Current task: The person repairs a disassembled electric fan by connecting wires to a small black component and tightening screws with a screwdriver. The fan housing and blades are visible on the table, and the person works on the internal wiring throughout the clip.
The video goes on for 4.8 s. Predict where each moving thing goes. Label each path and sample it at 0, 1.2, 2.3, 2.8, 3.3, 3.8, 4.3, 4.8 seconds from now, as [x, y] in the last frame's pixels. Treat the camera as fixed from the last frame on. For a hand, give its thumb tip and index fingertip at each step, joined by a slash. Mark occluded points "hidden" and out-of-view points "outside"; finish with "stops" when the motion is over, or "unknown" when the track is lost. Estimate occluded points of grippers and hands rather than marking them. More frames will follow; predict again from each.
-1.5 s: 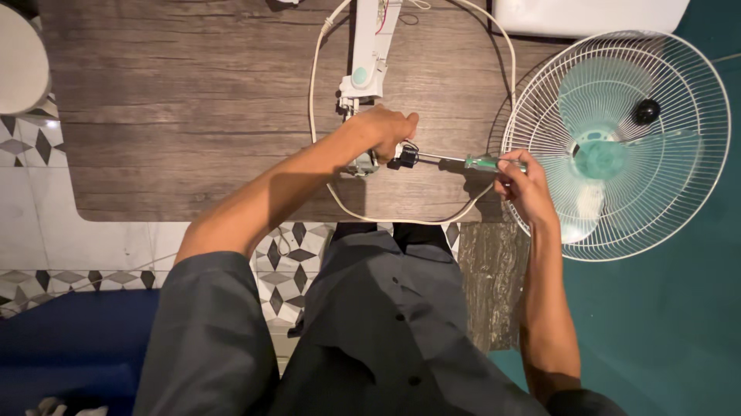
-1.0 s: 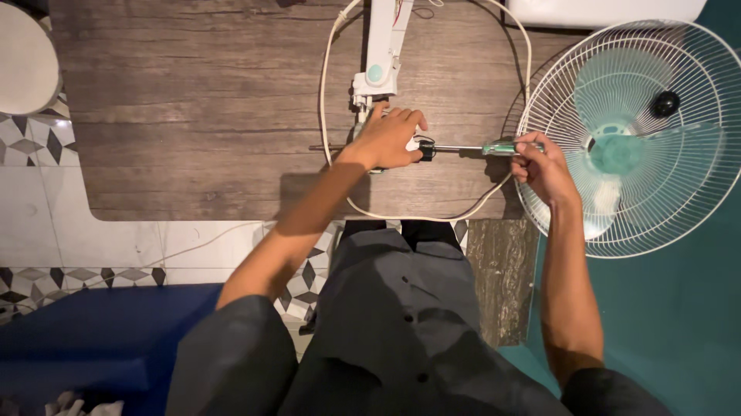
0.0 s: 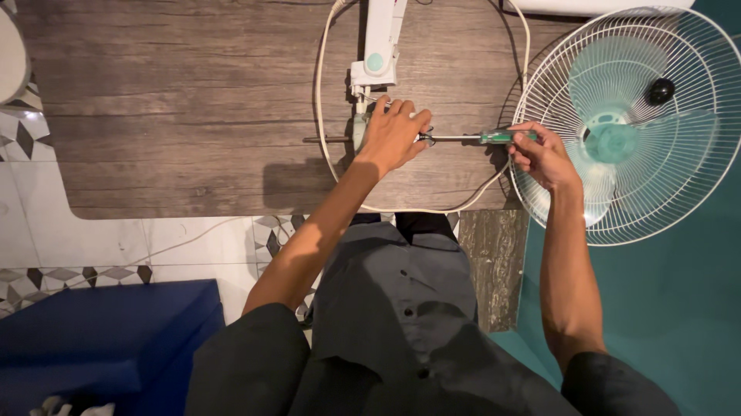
green-handled screwdriver: [482, 138] [486, 138] [455, 113] stops
right hand: [517, 136]/[512, 132] [523, 136]/[518, 133] [461, 145]/[472, 133] [435, 148]/[448, 129] [450, 129]/[435, 126] [441, 142]/[433, 128] [436, 142]/[432, 126] [432, 142]/[431, 126]

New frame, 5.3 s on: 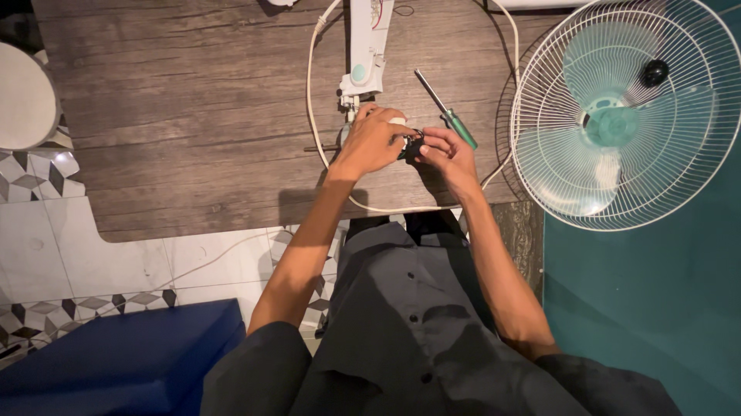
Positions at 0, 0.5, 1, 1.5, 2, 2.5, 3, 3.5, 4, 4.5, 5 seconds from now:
green-handled screwdriver: [446, 110] [446, 110] [446, 110] [446, 110] [446, 110] [446, 110] [446, 110] [446, 109] [470, 122] [471, 142] [472, 138]
left hand: [400, 140]/[412, 135] [407, 145]/[410, 140] [408, 147]/[409, 138] [403, 158]/[407, 135] [412, 158]/[407, 136] stops
right hand: [424, 149]/[425, 131] [421, 156]/[425, 131] [422, 154]/[421, 132] [422, 150]/[418, 132] [423, 154]/[424, 125] [423, 154]/[423, 125] [423, 154]/[422, 125] [449, 135]/[458, 113] [486, 137]/[497, 126] [503, 141]/[509, 143] [505, 135]/[511, 137]

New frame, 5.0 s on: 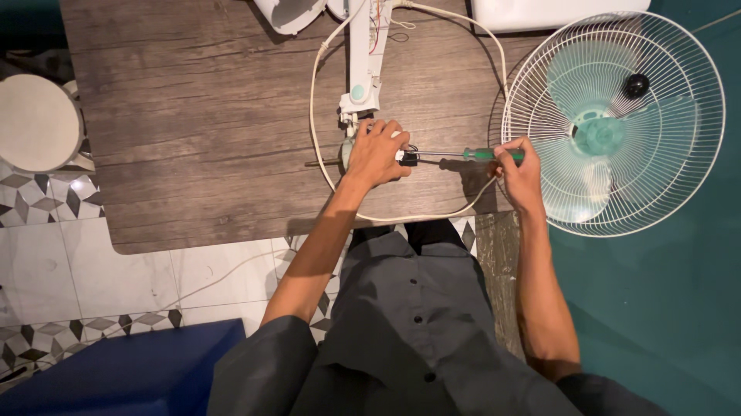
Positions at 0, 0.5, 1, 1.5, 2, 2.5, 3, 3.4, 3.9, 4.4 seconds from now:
right hand: [498, 150]/[504, 152] [495, 151]/[498, 146] [491, 143]/[495, 137] [492, 148]/[494, 144] [493, 145]/[496, 145] [493, 142]/[494, 155] [495, 146]/[501, 138] [494, 148]/[494, 141] [493, 147]/[493, 143] [487, 161]/[488, 149]

